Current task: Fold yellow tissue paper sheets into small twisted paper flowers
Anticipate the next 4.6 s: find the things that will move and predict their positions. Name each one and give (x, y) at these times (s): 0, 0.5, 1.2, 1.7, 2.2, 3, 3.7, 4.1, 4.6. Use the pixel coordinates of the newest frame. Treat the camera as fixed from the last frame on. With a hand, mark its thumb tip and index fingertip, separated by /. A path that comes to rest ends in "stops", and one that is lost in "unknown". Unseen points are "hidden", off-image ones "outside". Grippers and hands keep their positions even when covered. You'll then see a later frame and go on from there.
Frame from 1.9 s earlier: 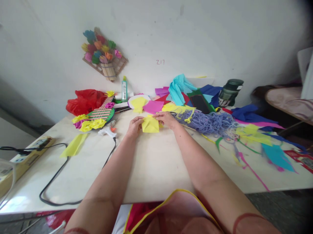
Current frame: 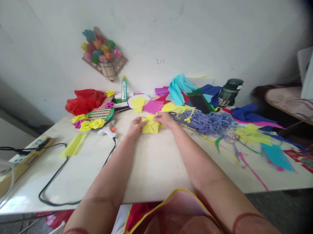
left hand: (148, 122)/(146, 120) (144, 121)/(145, 116) (143, 119)/(143, 116) (146, 120)/(145, 121) (147, 121)/(146, 121) (147, 121)/(146, 122) (148, 120)/(145, 123) (144, 117)/(142, 122) (146, 119)/(148, 118)

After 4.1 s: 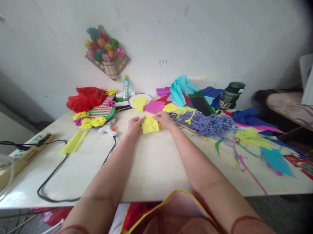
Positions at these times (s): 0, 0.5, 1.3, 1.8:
left hand: (145, 117)/(143, 122) (147, 118)/(149, 118) stops
right hand: (152, 116)/(156, 120) (153, 116)/(152, 116) (150, 124)/(148, 116) (154, 121)/(148, 117)

